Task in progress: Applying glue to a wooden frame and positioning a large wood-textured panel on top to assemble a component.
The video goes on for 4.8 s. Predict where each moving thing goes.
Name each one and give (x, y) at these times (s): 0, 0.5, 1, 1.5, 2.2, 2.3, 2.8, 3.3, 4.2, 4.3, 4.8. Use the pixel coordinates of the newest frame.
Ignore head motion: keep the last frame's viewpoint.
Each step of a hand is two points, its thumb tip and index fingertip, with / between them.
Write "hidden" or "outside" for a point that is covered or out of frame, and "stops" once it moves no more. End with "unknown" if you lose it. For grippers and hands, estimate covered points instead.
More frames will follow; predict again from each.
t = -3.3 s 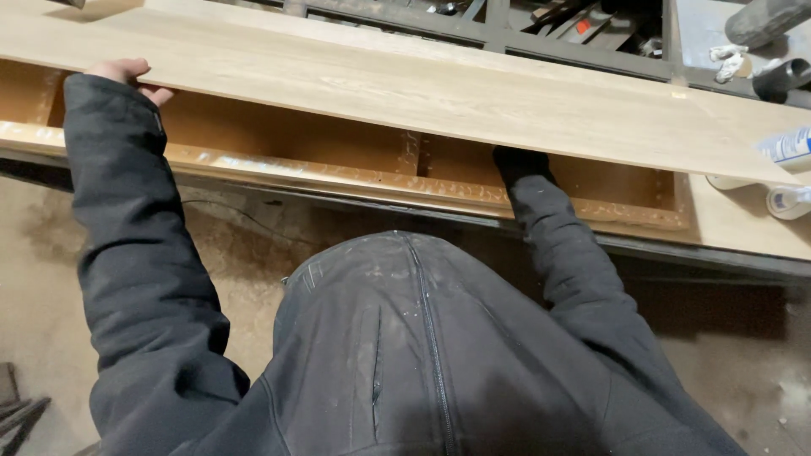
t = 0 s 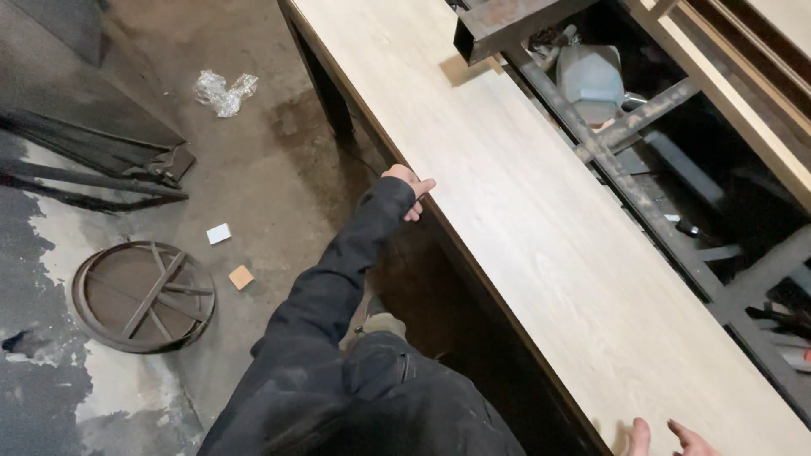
large light wood-textured panel: (573, 247) (570, 243) (570, 243) (564, 254) (582, 260) (582, 262) (589, 268) (573, 269) (501, 183) (500, 181) (496, 170)
left hand: (435, 178)/(422, 197) (324, 162)/(318, 172) (254, 66)/(243, 42) (276, 46)/outside (279, 39)/(277, 14) (280, 39)/(278, 14) (281, 39)/(278, 16) (275, 37)/(275, 17) stops

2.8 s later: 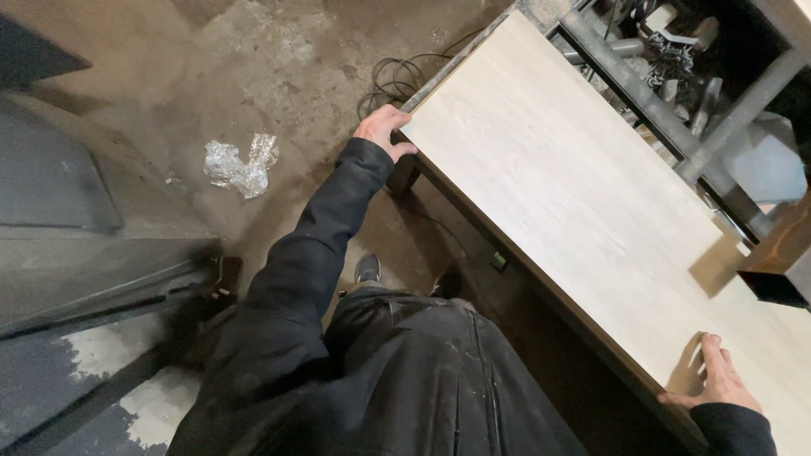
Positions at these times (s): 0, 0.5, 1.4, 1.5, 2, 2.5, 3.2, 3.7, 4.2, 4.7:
large light wood-textured panel: (753, 365) (738, 366) (732, 347) (733, 347) (738, 345) (752, 349) (786, 364) (791, 359) (799, 386) (716, 329)
left hand: (414, 149)/(408, 118) (411, 151)/(406, 123) (411, 152)/(407, 129) (411, 154)/(408, 130) (412, 157)/(410, 133) (413, 158)/(411, 136) (410, 154)/(409, 134) (415, 159)/(413, 137) (417, 163)/(417, 143) (386, 170)/(384, 152)
right hand: (659, 398)/(709, 332) (643, 394)/(693, 329) (463, 127)/(485, 69) (464, 129)/(486, 69) (465, 136)/(485, 71) (467, 131)/(489, 60) (490, 92)/(499, 55) (495, 92)/(500, 54) (498, 100)/(507, 57) (551, 298)/(586, 286)

